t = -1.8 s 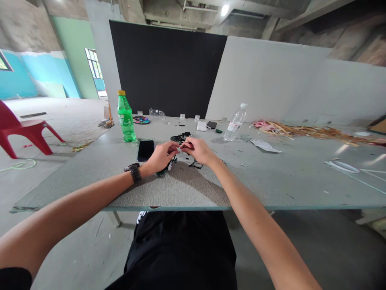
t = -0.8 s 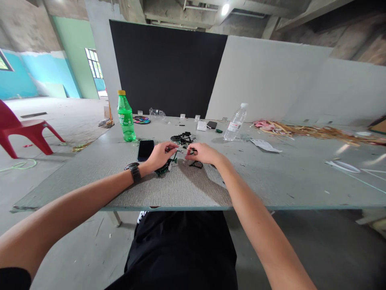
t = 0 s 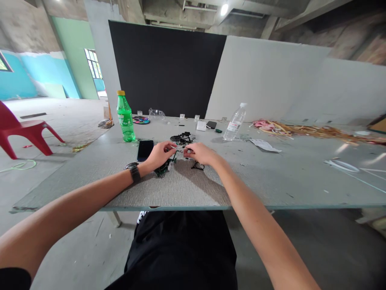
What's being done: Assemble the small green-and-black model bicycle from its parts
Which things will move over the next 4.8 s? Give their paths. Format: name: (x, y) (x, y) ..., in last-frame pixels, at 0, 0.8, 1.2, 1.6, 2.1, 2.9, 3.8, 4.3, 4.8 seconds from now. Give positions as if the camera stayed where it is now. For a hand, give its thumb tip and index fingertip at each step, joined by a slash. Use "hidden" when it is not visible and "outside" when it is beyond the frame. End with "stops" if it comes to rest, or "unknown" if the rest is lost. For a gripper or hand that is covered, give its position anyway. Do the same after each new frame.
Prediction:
small black screwdriver: (189, 151) (188, 145) (189, 145) (193, 140) (188, 142) (189, 144) (187, 145) (189, 144) (195, 141)
right hand: (183, 155)/(186, 157) (181, 147)/(183, 151) (180, 144)/(182, 154) (185, 139)/(186, 145) (182, 143)/(185, 148) (180, 144)/(186, 148) (178, 145)/(183, 150) (180, 143)/(184, 144) (191, 140)/(190, 145)

